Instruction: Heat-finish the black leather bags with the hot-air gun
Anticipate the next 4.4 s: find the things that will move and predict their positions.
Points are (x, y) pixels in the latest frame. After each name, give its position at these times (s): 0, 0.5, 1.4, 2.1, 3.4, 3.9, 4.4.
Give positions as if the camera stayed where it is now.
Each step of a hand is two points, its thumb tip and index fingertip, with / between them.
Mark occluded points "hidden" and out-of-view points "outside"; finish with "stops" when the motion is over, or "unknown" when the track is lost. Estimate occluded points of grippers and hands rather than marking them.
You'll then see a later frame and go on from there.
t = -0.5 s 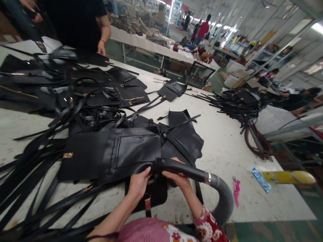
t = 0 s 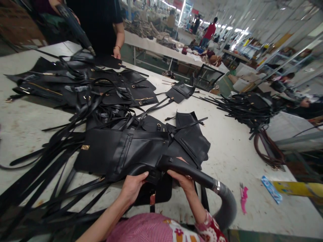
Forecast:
black hot-air nozzle with grey hose: (189, 171) (189, 181) (189, 206) (188, 196) (192, 183) (186, 180) (181, 178)
black leather bag panel with gold clasp: (123, 155) (117, 155) (112, 159) (115, 157) stops
left hand: (151, 172)/(148, 168) (142, 180)/(142, 169) (141, 177)/(142, 172) (153, 170)/(152, 167) (155, 174)/(153, 167) (149, 173)/(146, 169) (150, 178)/(148, 169)

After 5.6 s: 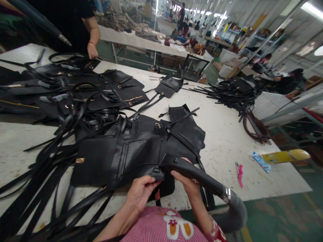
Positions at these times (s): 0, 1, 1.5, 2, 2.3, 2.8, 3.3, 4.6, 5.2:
black hot-air nozzle with grey hose: hidden (183, 190) (181, 172) (179, 156) (178, 149) (178, 136) (161, 140) hidden (135, 166)
black leather bag panel with gold clasp: (119, 160) (114, 161) (116, 161) (117, 160) (118, 160) (118, 163) (116, 166) (115, 153) (119, 149)
left hand: (155, 178)/(156, 173) (145, 165)/(150, 168) unknown

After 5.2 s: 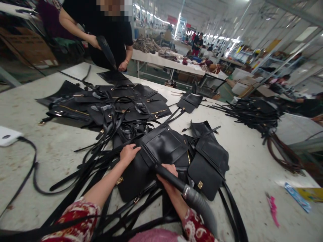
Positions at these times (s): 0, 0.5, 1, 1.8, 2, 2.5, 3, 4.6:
black hot-air nozzle with grey hose: (172, 179) (191, 182) (192, 189) (184, 180) (183, 178) (188, 186) hidden (254, 216)
black leather bag panel with gold clasp: (150, 159) (149, 166) (152, 167) (151, 169) (149, 168) (150, 171) (152, 159) (138, 110)
black leather bag panel with gold clasp: (207, 163) (207, 163) (207, 163) (207, 163) (207, 163) (207, 163) (207, 163) (161, 159)
left hand: (140, 147)/(137, 147) (141, 181)/(145, 175) (163, 182)/(161, 188) (164, 183)/(161, 191) (166, 182)/(164, 189) (136, 159)/(129, 159) (146, 136)/(144, 136) (146, 156)/(145, 153)
right hand: (160, 173)/(160, 169) (175, 174)/(177, 170) (176, 187)/(177, 180) unknown

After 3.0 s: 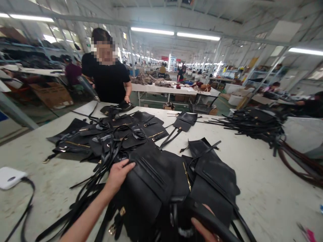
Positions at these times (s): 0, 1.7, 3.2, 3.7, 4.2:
black hot-air nozzle with grey hose: hidden outside (195, 188) hidden hidden
black leather bag panel with gold clasp: (145, 188) (132, 138) stops
black leather bag panel with gold clasp: (214, 183) (160, 188) (159, 183) (170, 153) (159, 201)
left hand: (137, 164)/(136, 164) (142, 185)/(140, 182) (170, 201)/(176, 194) (154, 144)/(158, 145) outside

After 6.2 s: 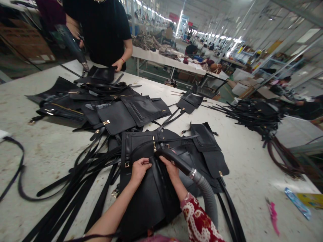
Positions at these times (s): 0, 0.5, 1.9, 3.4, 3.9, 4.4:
black hot-air nozzle with grey hose: (176, 160) (174, 174) (234, 218) hidden hidden (189, 194)
black leather bag panel with gold clasp: (154, 187) (157, 188) (149, 169) (153, 175) (154, 184) (150, 194)
left hand: (152, 164)/(151, 161) (151, 169)/(155, 169) (185, 180)/(187, 163) (178, 147)/(176, 150) (175, 154)/(174, 150) (145, 172)/(144, 171)
right hand: (161, 156)/(164, 154) (161, 169)/(163, 162) (214, 198)/(215, 198) unknown

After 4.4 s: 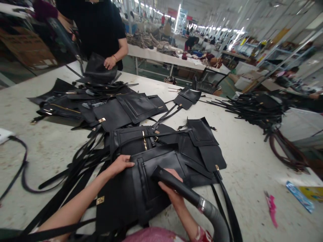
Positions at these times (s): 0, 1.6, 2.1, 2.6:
black hot-air nozzle with grey hose: (178, 186) (234, 200) (181, 200) (200, 191)
black leather bag panel with gold clasp: (141, 187) (161, 165) (156, 169) (155, 167)
left hand: (137, 166)/(137, 165) (158, 181)/(166, 178) (147, 180)/(152, 170) (152, 195)/(150, 187)
right hand: (161, 182)/(164, 173) (210, 183)/(211, 177) (165, 190)/(168, 183) (183, 186)/(184, 176)

